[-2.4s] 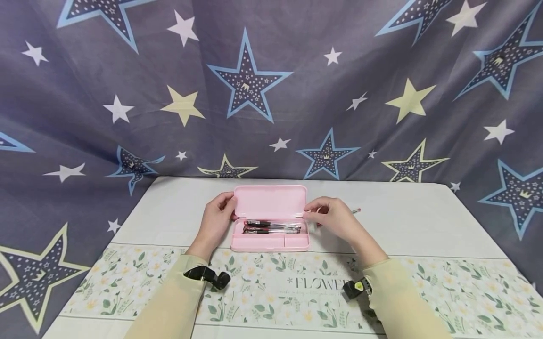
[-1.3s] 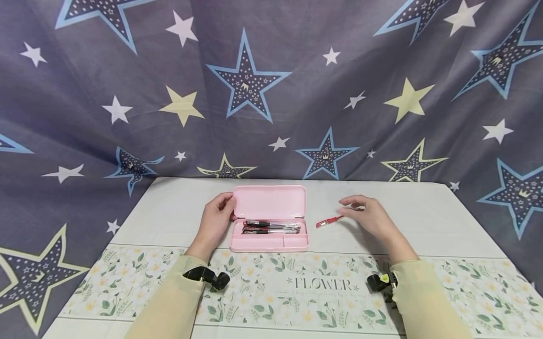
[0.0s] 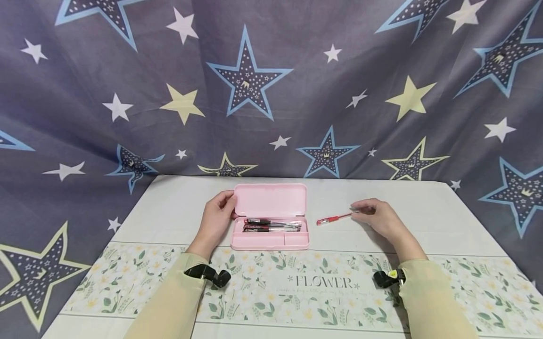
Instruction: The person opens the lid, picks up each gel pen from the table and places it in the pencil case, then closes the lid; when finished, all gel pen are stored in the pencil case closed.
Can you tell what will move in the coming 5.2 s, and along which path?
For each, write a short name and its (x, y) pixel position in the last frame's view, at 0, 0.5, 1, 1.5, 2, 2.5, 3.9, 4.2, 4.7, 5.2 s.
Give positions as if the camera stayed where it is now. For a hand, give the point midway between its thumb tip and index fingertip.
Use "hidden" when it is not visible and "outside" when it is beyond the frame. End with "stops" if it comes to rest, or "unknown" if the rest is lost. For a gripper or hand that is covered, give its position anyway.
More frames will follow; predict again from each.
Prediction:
red gel pen: (339, 217) (338, 218) (338, 218) (337, 211) (329, 208) (310, 210) (271, 224) stops
right hand: (345, 210) (345, 215) (346, 217) (344, 214) (336, 211) (320, 211) (283, 224) stops

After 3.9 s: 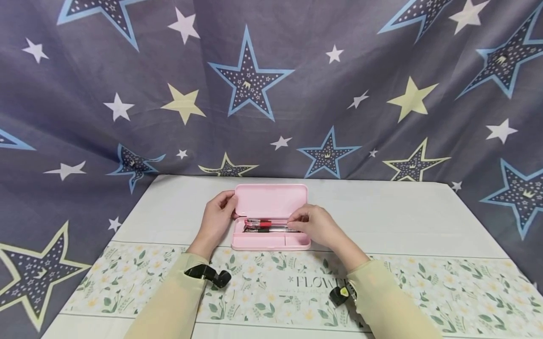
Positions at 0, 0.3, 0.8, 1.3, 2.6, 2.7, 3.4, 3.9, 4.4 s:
pink pencil case with hinged lid: (271, 218) (271, 218) (271, 218) (271, 218) (271, 221) (271, 223) (270, 230) stops
left hand: (234, 194) (234, 195) (234, 194) (234, 194) (227, 193) (228, 195) (235, 212) (241, 224) (248, 222)
right hand: (283, 224) (283, 224) (282, 224) (283, 222) (308, 200) (306, 200) (297, 208) (289, 219) (290, 223)

